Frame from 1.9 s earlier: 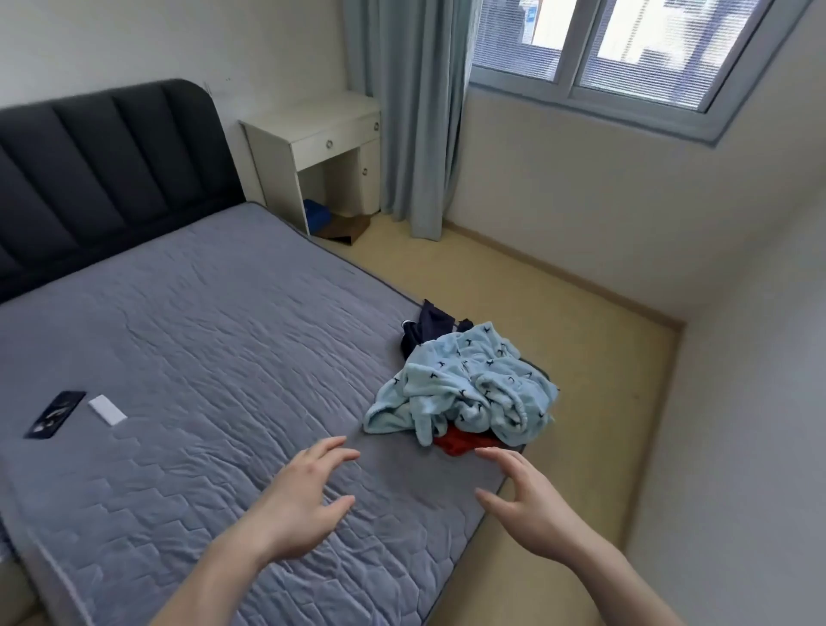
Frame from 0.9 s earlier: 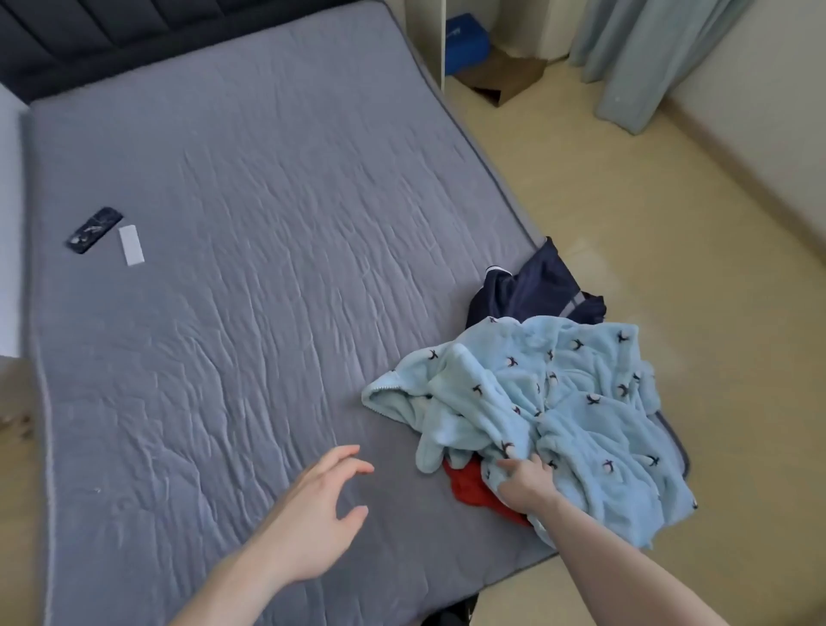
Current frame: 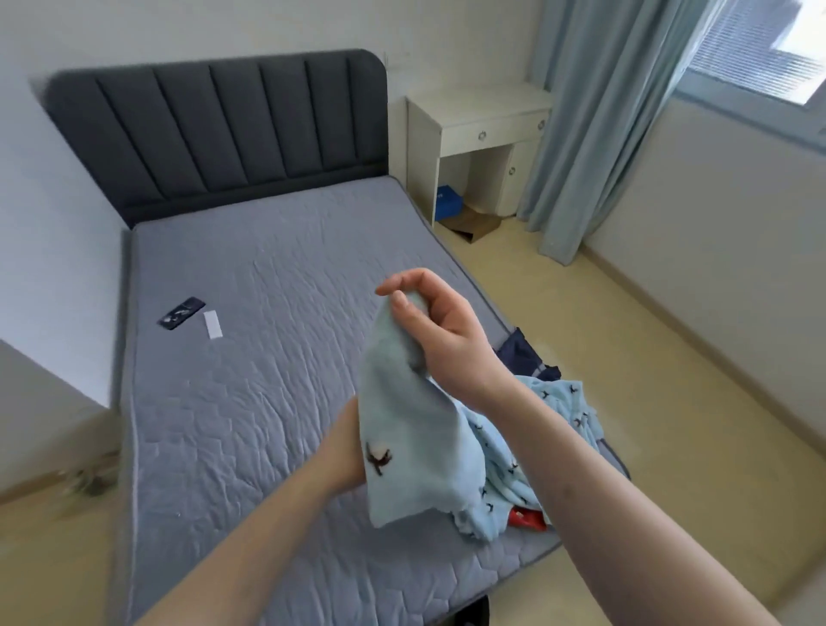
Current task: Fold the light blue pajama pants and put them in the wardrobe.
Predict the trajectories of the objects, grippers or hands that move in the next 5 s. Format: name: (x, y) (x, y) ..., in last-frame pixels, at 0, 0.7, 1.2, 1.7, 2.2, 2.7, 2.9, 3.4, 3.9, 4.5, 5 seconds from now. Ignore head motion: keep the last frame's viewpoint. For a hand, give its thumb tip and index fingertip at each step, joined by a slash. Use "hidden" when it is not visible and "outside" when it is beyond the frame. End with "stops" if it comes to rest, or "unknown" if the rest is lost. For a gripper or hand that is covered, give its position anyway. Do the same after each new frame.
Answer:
light blue pajama pants: (432, 445) (196, 470) (247, 488) (240, 517) (210, 594) (249, 609) outside outside (83, 223) (145, 327) (258, 499)
left hand: (424, 446)/(400, 411) outside outside/(154, 558) (128, 533)/(151, 541) (141, 525)/(130, 539) (71, 613)/outside outside outside outside outside (197, 620)/(194, 613)
right hand: (394, 298)/(381, 298) (205, 525)/(220, 495) (174, 374)/(169, 390) (223, 491)/(252, 463) outside/(205, 625) (285, 547)/(280, 558) (304, 611)/(316, 607) (371, 569)/(362, 579) outside (247, 267)/(225, 275) (347, 518)/(337, 524)

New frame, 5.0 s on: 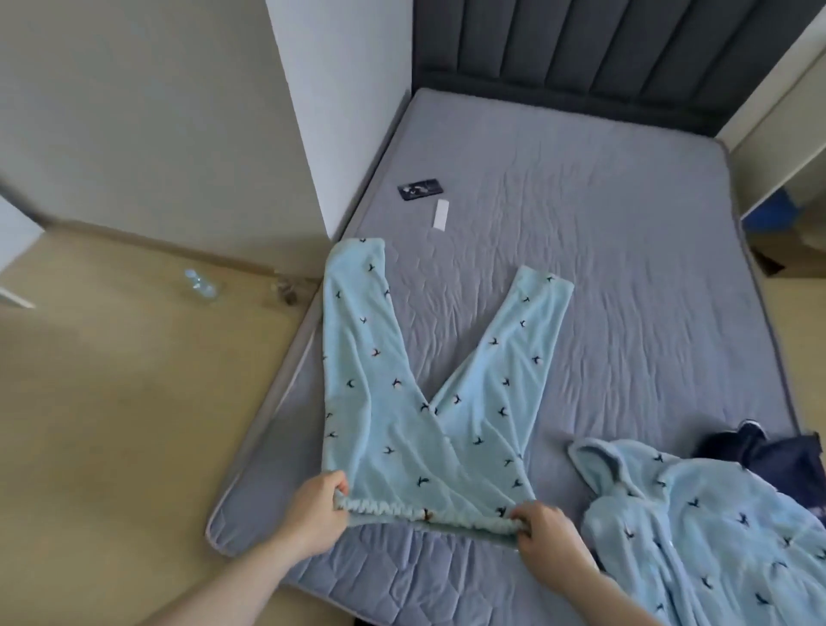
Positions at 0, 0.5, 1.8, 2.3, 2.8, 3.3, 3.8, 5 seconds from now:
light blue pajama pants: (432, 426) (419, 442) (468, 446) (473, 437) (470, 417) (486, 410) (487, 391) (499, 370)
left hand: (336, 506)/(339, 500) (327, 590)/(335, 581) (474, 600)/(499, 546) (434, 472)/(443, 466) (411, 411)/(392, 389) unknown
right hand: (527, 535)/(508, 528) outside/(447, 623) (527, 562)/(521, 546) (492, 489)/(496, 479) (477, 417)/(477, 425) (505, 447)/(516, 431) (441, 359)/(443, 342) (554, 285)/(553, 288)

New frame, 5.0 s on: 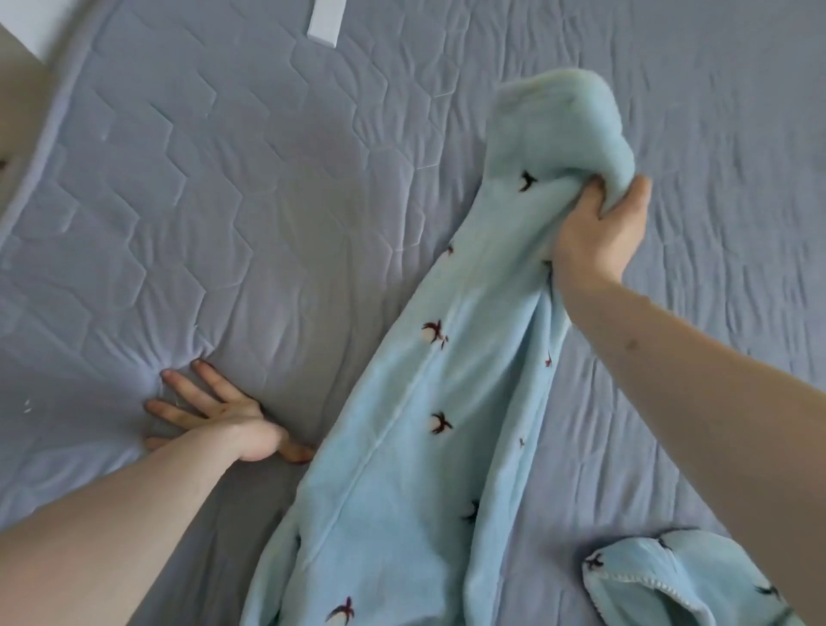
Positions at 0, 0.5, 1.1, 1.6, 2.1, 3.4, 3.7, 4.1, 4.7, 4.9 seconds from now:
light blue pajama pants: (445, 407) (437, 438) (421, 494) (404, 549) (402, 611) outside (415, 625) outside outside outside
right hand: (605, 182)/(602, 190) (496, 421)/(544, 400) (473, 554)/(460, 572) outside outside outside outside outside unknown

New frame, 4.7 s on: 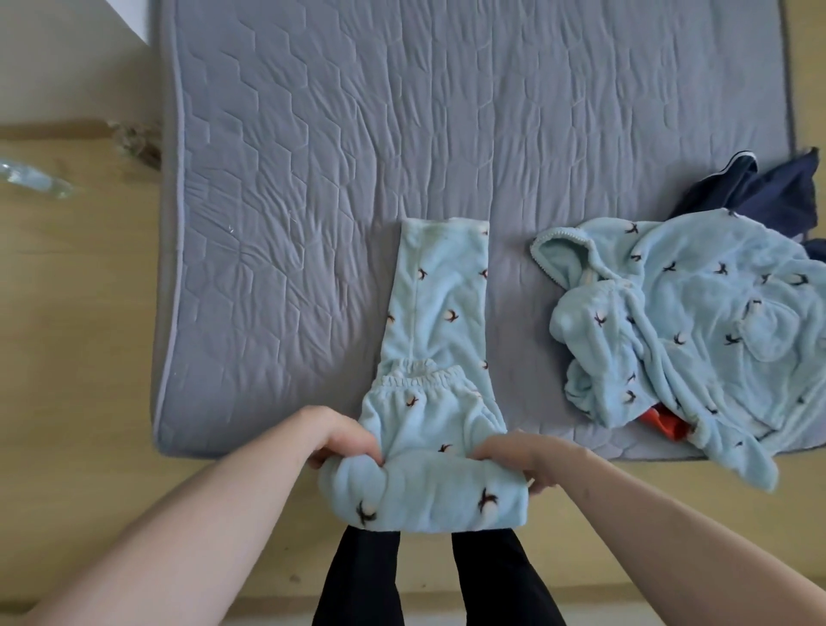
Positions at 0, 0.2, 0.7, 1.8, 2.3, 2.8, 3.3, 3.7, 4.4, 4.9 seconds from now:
light blue pajama pants: (432, 419) (433, 376) (441, 284) (448, 332) (461, 383) outside hidden hidden hidden hidden
left hand: (375, 472)/(364, 475) (387, 371)/(373, 383) (390, 272)/(372, 258) (421, 317)/(407, 325) (412, 379)/(403, 370) outside unknown
right hand: (473, 461)/(482, 466) (486, 382)/(488, 401) (488, 283)/(502, 286) (501, 325)/(514, 333) (514, 349)/(524, 339) outside/(350, 431) unknown

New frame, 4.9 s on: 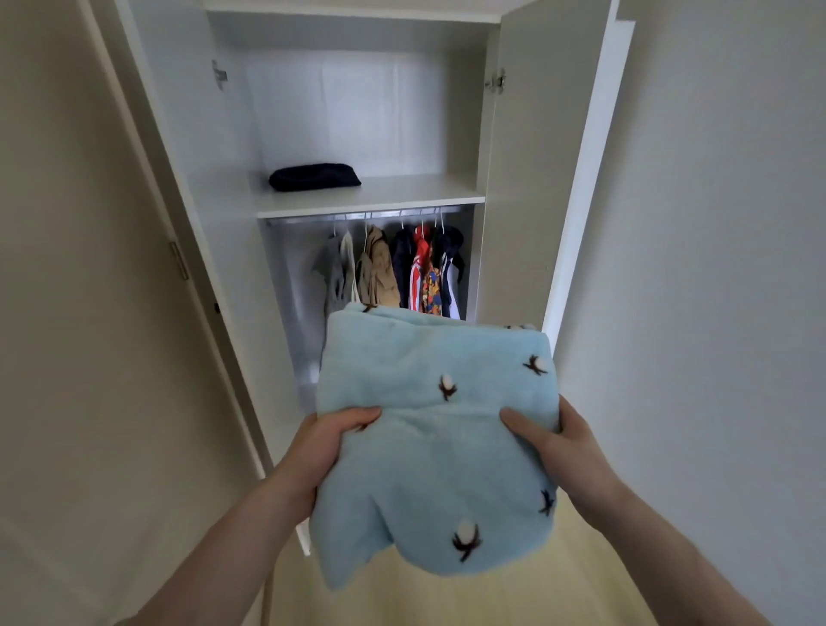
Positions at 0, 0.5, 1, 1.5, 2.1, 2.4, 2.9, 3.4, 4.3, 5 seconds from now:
light blue pajama pants: (439, 436) (456, 271) (426, 218) (396, 174) (391, 172) (390, 161) (394, 166) (400, 161) (391, 157) (392, 156)
left hand: (380, 418)/(383, 410) (418, 276)/(409, 279) (393, 219)/(389, 224) (376, 169)/(370, 178) (374, 161)/(354, 161) (376, 175)/(376, 162) (386, 184)/(382, 173) (394, 177)/(388, 168) (388, 171)/(379, 163) (387, 172)/(378, 165)
right hand: (505, 412)/(514, 390) (494, 265)/(499, 258) (456, 213)/(461, 210) (427, 175)/(438, 172) (410, 167)/(423, 158) (398, 182)/(408, 172) (401, 174)/(408, 172) (406, 169)/(411, 169) (397, 165)/(399, 163) (403, 182)/(411, 168)

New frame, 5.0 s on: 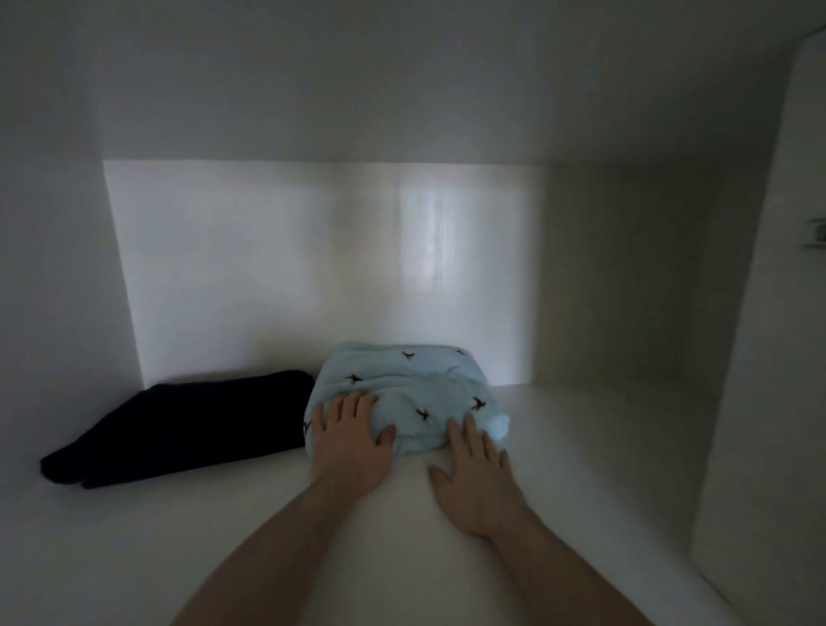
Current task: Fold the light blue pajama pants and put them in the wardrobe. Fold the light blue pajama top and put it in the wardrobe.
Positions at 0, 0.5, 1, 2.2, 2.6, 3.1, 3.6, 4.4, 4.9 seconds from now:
light blue pajama pants: (404, 398) (378, 410) (319, 478) hidden hidden hidden hidden hidden hidden
left hand: (390, 424)/(371, 398) (393, 439)/(378, 393) outside unknown
right hand: (432, 461)/(455, 414) (440, 557)/(473, 507) outside unknown

